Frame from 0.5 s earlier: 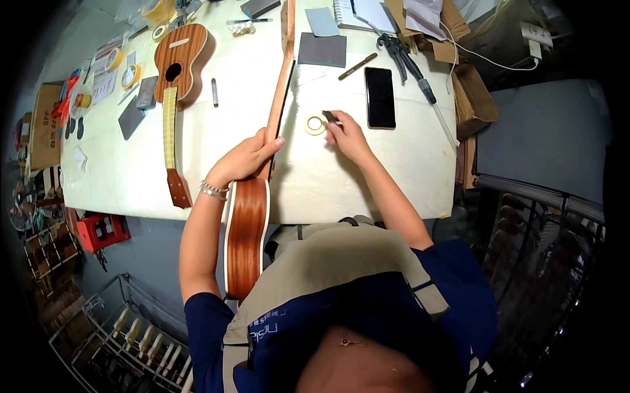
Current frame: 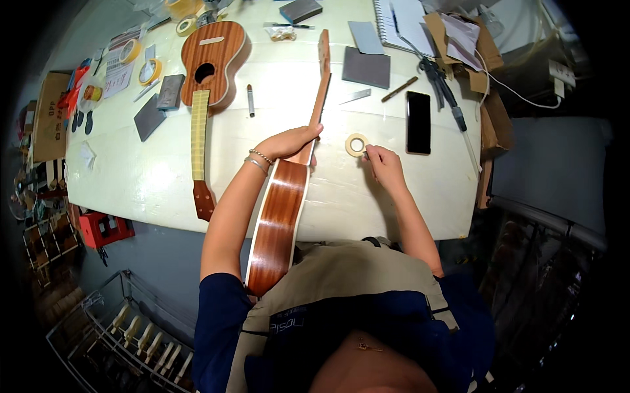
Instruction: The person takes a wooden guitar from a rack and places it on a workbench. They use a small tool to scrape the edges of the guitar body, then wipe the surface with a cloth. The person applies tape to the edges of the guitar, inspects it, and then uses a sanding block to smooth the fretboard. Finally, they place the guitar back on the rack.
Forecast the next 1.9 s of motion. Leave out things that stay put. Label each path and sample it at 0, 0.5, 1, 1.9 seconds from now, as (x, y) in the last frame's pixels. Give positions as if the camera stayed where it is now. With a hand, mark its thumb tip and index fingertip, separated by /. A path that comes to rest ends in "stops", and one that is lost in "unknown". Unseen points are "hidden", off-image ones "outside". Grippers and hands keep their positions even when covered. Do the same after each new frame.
wooden ukulele with dark fretboard: (290, 171) (293, 153) stops
small dark scraper blade: (365, 150) (354, 143) (337, 132) (324, 149)
small brown filler stick: (250, 100) (262, 89) (308, 131) (308, 147)
left hand: (318, 123)/(312, 141) (263, 93)/(258, 86) (324, 145)/(314, 135) (322, 160)/(311, 151)
right hand: (368, 147)/(365, 161) (347, 132)/(358, 143) (339, 132)/(337, 139) (327, 148)/(326, 156)

